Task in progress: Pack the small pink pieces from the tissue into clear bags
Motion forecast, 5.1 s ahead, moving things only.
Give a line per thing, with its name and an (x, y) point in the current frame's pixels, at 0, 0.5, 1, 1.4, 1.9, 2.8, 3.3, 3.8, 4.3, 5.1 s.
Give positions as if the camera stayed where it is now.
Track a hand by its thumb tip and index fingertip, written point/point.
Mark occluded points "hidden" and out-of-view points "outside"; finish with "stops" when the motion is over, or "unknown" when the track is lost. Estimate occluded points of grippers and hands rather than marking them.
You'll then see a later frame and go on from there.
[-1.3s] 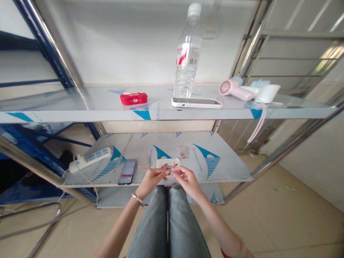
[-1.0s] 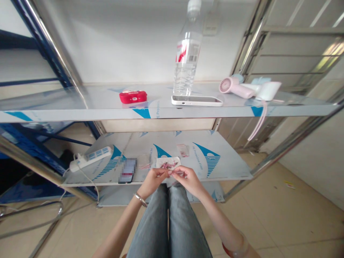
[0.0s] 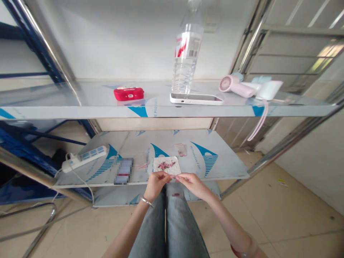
small clear zip bag: (174, 187) (183, 178) (182, 156) (181, 150) stops
small clear zip bag: (140, 163) (140, 163) (140, 163) (140, 163) (140, 163) (146, 163) (158, 174) (160, 173) (163, 174) (163, 174)
left hand: (173, 175)/(171, 181) (180, 171)/(180, 173) (180, 157)/(180, 150) (169, 160)/(170, 155) (150, 166)/(151, 160) (143, 162)/(144, 162) (158, 174)/(161, 170) (160, 172)/(162, 168) (163, 173)/(164, 169) (164, 175)/(166, 170)
right hand: (177, 177)/(175, 183) (187, 174)/(182, 173) (186, 155)/(183, 154) (185, 151)/(182, 151) (183, 156)/(185, 147) (163, 174)/(161, 173) (160, 169)/(160, 171) (161, 169)/(159, 169) (163, 169)/(161, 170) (165, 171)/(164, 173)

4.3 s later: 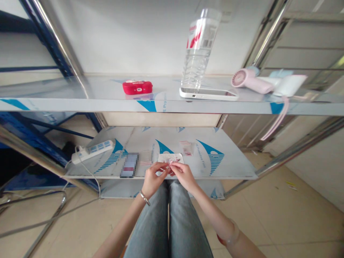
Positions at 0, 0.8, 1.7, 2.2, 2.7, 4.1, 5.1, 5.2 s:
left hand: (169, 169)/(169, 166) (170, 171)/(172, 166) (168, 167)/(170, 171) (164, 166)/(165, 168) (169, 172)/(170, 170) (167, 166)/(163, 159) (168, 165)/(166, 159) (168, 164)/(167, 158)
right hand: (169, 165)/(167, 166) (171, 167)/(169, 169) (171, 166)/(172, 172) (171, 171)/(170, 173) (171, 170)/(168, 167) (177, 164)/(176, 163) (171, 152)/(171, 153) (168, 153)/(169, 154)

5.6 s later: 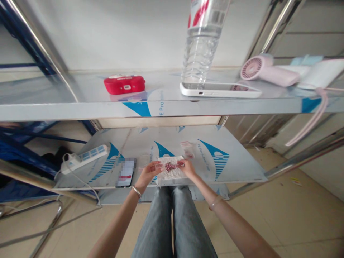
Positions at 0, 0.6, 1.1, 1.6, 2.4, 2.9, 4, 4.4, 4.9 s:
left hand: (164, 169)/(163, 163) (165, 169)/(164, 162) (164, 170)/(164, 164) (167, 174)/(167, 165) (165, 173)/(164, 164) (166, 172)/(165, 164) (167, 174)/(166, 166) stops

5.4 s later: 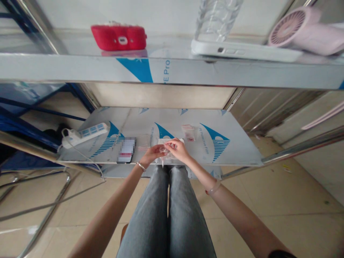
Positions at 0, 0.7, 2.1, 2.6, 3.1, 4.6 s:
small clear zip bag: (163, 155) (161, 153) (161, 153) (160, 155) (159, 157) (169, 159)
left hand: (168, 154)/(168, 147) (165, 152)/(164, 145) (163, 146)/(165, 143) unknown
right hand: (166, 145)/(165, 145) (174, 151)/(174, 151) (173, 150)/(173, 148) (175, 148)/(174, 149) (173, 151)/(172, 151) (175, 148)/(175, 147)

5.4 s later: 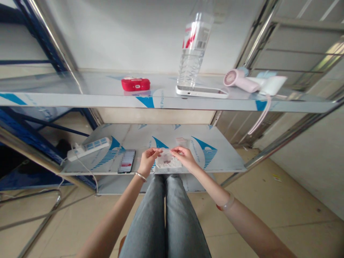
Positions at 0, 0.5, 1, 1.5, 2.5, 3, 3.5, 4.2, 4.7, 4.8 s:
small clear zip bag: (166, 158) (173, 159) (175, 163) (177, 168) (187, 167) (184, 150) (183, 146) stops
left hand: (163, 150)/(162, 152) (173, 153)/(172, 154) (175, 157)/(177, 157) (179, 161)/(180, 163) (185, 163)/(186, 163) unknown
right hand: (170, 151)/(170, 152) (176, 152)/(175, 153) (176, 157)/(177, 161) (178, 161)/(181, 166) (191, 163)/(187, 164) (187, 147)/(185, 145) (187, 143)/(185, 142) (169, 186)/(165, 177) (172, 183)/(170, 172) (171, 183)/(170, 172)

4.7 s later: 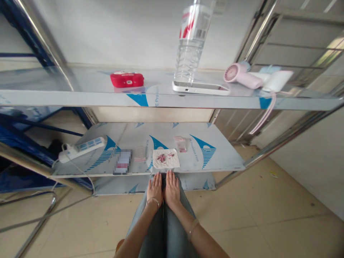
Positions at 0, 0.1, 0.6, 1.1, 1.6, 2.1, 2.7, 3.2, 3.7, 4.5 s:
right hand: (170, 184)/(168, 173) (169, 184)/(168, 172) (166, 190)/(167, 174) (166, 187)/(165, 176) (166, 186)/(165, 175) (165, 186)/(163, 175) (164, 185)/(163, 174) (165, 185)/(164, 174) (164, 186)/(161, 175) (164, 186)/(161, 176)

